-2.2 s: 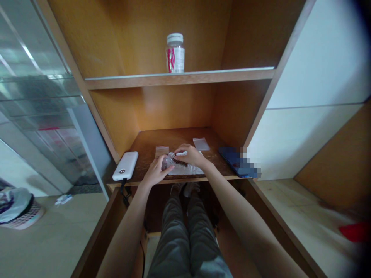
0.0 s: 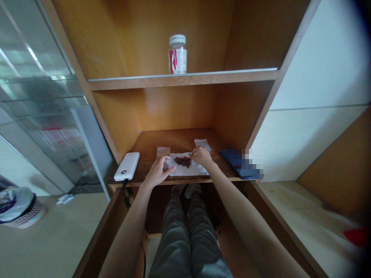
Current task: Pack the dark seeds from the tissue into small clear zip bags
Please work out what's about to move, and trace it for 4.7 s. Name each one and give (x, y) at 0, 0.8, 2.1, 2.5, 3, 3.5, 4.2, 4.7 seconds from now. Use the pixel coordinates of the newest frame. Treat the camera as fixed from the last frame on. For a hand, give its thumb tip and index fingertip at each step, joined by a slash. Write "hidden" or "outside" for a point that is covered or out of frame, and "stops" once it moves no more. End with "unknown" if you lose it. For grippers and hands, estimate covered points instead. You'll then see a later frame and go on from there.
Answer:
small clear zip bag: (168, 164) (168, 164) (165, 160) (162, 165) (163, 169) stops
left hand: (174, 169)/(170, 158) (174, 169)/(170, 158) (170, 166)/(165, 155) (161, 161)/(156, 152) (160, 160)/(162, 160) (162, 161)/(163, 160) (161, 159)/(161, 161) (159, 159)/(159, 160)
right hand: (193, 155)/(192, 155) (185, 159)/(184, 157) (172, 156)/(171, 152) (166, 158)/(165, 157) (165, 159)/(164, 162) (165, 161)/(164, 162) (167, 159)/(166, 161) (169, 156)/(167, 161)

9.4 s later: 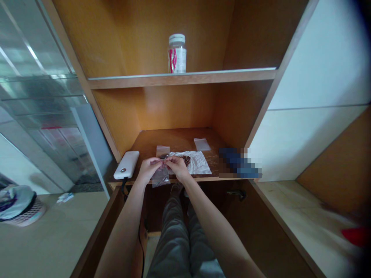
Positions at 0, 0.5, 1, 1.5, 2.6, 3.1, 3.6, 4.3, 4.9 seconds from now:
small clear zip bag: (161, 173) (161, 172) (162, 169) (163, 167) (160, 150) (164, 150) stops
left hand: (163, 162)/(164, 163) (163, 162)/(163, 162) (161, 160)/(161, 160) (158, 158)/(158, 159) (156, 149)/(155, 144) (164, 148)/(162, 144) (163, 150)/(161, 144) (160, 155)/(160, 155) (163, 156)/(163, 157)
right hand: (164, 161)/(165, 163) (165, 161)/(166, 162) (167, 159)/(168, 160) (170, 157)/(171, 158) (173, 154)/(173, 155) (171, 155)/(172, 157) (170, 156)/(171, 158) (165, 161)/(164, 165) (186, 147)/(184, 147)

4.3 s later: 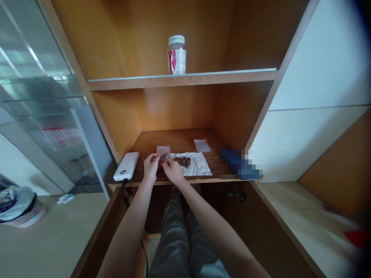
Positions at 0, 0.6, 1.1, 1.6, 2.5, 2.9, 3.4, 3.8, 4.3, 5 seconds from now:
small clear zip bag: (202, 145) (202, 145) (200, 143) (194, 146) (177, 151) (175, 150) (170, 154) (172, 161) stops
left hand: (160, 156)/(160, 156) (163, 157)/(163, 158) (163, 158)/(163, 158) (163, 158)/(163, 158) (162, 158)/(163, 158) (159, 152)/(160, 154) (164, 151)/(166, 154) (168, 157)/(169, 160) (173, 162)/(173, 164) (171, 162)/(172, 165)
right hand: (165, 163)/(163, 166) (186, 148)/(184, 148) (197, 148)/(202, 143) unknown

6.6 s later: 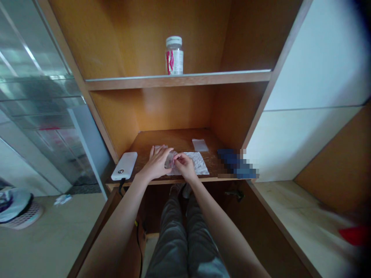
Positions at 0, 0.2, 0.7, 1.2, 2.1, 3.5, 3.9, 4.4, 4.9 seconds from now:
small clear zip bag: (171, 161) (170, 161) (168, 161) (166, 162) stops
left hand: (171, 169)/(175, 151) (171, 169)/(175, 153) (171, 170)/(172, 153) (172, 169)/(170, 155) (170, 168)/(168, 156) (169, 168)/(170, 160) stops
right hand: (175, 160)/(174, 160) (176, 161)/(172, 160) (171, 162)/(170, 160) (170, 162)/(170, 160) (172, 160)/(171, 163) (189, 157)/(189, 158) (174, 158)/(175, 158) (170, 158)/(170, 160) unknown

